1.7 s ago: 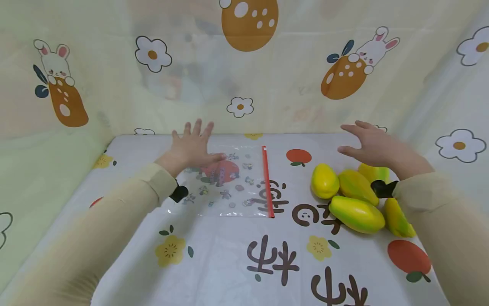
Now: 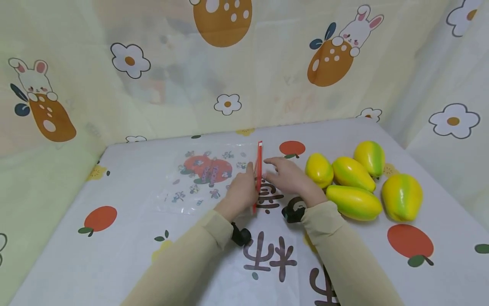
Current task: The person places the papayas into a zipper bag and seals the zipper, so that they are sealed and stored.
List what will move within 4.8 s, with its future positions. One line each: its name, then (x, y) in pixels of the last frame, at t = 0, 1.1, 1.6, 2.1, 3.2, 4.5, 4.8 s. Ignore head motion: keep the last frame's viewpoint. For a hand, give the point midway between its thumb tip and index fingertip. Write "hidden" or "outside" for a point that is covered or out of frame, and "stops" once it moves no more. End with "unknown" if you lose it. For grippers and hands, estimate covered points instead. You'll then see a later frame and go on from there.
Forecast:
left hand: (261, 176) (257, 168) (255, 197) (253, 191) stops
right hand: (272, 167) (262, 180) (262, 181) (262, 181) (264, 180) (402, 174) (400, 180)

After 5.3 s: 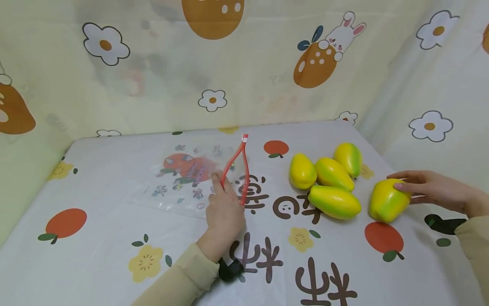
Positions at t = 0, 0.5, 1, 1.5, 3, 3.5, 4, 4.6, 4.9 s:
yellow-green papaya: (390, 201) (388, 165) (300, 149) (257, 160) (227, 163) (218, 157) stops
right hand: (394, 180) (400, 155) (315, 138) (271, 150) (246, 162) (241, 162) (249, 165) (343, 154) (365, 150)

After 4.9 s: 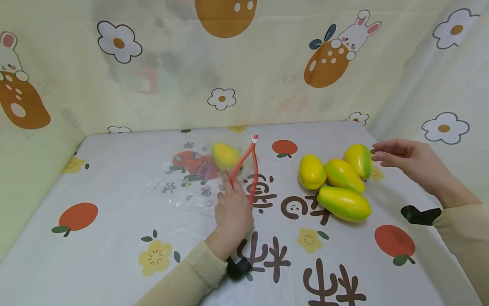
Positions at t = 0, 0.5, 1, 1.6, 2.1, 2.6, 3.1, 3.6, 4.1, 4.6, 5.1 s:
yellow-green papaya: (358, 162) (358, 162) (358, 161) (370, 157) (372, 137) (306, 147) (270, 163) (261, 164) (256, 165) (248, 165) (240, 164)
right hand: (377, 152) (368, 139) (359, 147) (379, 143) (382, 121) (320, 136) (281, 154) (275, 158) (272, 159) (268, 163) (263, 163)

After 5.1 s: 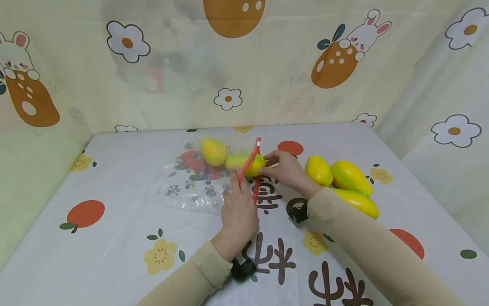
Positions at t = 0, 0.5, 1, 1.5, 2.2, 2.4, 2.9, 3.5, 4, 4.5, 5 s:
yellow-green papaya: (246, 164) (239, 161) (233, 161) stops
yellow-green papaya: (351, 178) (351, 178) (351, 178) (351, 178) (351, 178) (351, 178) (353, 179) (369, 161) (346, 140) (292, 160) (267, 175)
right hand: (269, 164) (264, 163) (282, 160) (333, 153) (349, 157) (343, 164) (345, 167) (372, 144) (361, 131) (308, 154) (287, 169)

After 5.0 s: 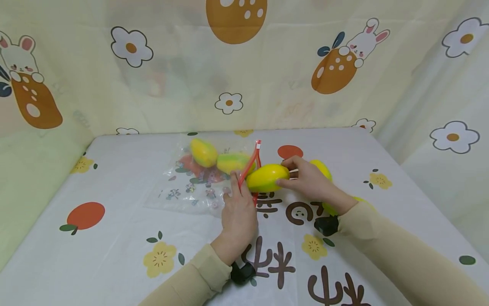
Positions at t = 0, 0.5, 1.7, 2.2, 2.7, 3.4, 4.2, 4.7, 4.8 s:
yellow-green papaya: (267, 178) (261, 182) (246, 185) (233, 189) (222, 189) (216, 186) stops
left hand: (254, 191) (253, 188) (252, 182) stops
right hand: (287, 173) (279, 177) (268, 180) (261, 186) (259, 187) (310, 174) (366, 194) (361, 206) (363, 205)

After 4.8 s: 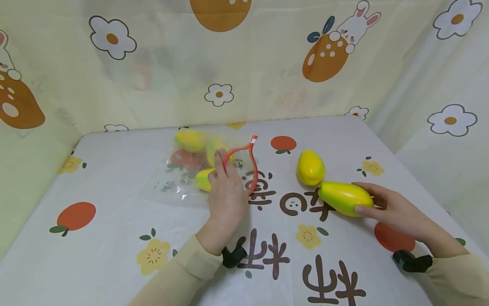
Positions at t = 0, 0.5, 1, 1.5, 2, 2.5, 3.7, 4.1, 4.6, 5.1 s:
yellow-green papaya: (346, 199) (358, 166) (294, 157) (265, 177) (260, 181) (252, 180) (211, 185) stops
right hand: (357, 194) (372, 165) (311, 157) (281, 173) (279, 177) (270, 176) (271, 171) (326, 146) (338, 145) (317, 159)

